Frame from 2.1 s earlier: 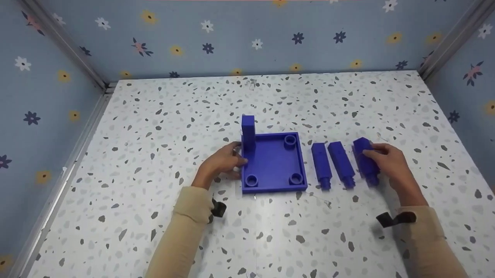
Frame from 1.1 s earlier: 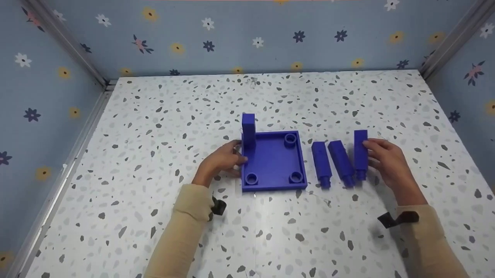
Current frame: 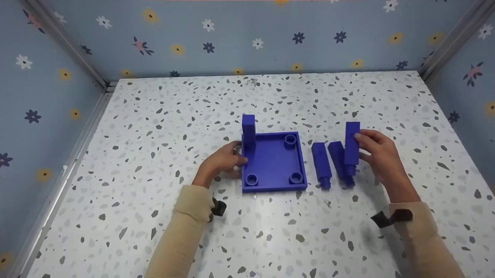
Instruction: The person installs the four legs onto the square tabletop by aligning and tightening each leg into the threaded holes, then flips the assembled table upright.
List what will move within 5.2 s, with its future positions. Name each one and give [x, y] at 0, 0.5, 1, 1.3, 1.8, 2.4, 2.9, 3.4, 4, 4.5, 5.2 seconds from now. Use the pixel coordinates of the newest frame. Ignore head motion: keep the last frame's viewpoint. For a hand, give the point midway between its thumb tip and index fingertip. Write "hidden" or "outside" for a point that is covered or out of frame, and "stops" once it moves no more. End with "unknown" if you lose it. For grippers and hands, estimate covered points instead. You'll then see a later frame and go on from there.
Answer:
blue square table leg: [352, 147] [343, 143] [333, 139] [326, 137] [319, 132] [309, 123] [299, 122] [295, 125] stops
right hand: [350, 130] [342, 126] [331, 120] [324, 119] [318, 116] [310, 111] [300, 111] [295, 115] [294, 118] [293, 110] [291, 105]

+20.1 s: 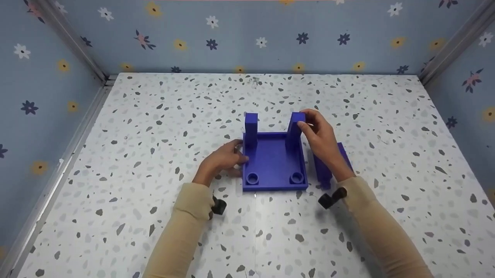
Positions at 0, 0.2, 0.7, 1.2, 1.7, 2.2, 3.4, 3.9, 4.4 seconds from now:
right hand: [294, 114] [294, 114] [294, 114] [294, 115] [300, 117] [311, 119] [333, 127] [337, 135] [333, 143]

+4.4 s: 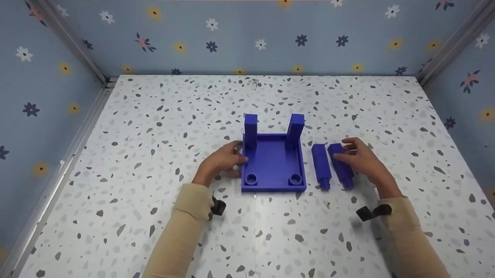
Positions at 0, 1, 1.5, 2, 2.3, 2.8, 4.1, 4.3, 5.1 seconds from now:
blue square table leg: [341, 165] [344, 164] [345, 161] [345, 158] [343, 155] [338, 153] [295, 154] [288, 157] [262, 160]
right hand: [332, 144] [339, 143] [343, 138] [343, 135] [342, 133] [338, 129] [295, 133] [287, 135] [263, 143]

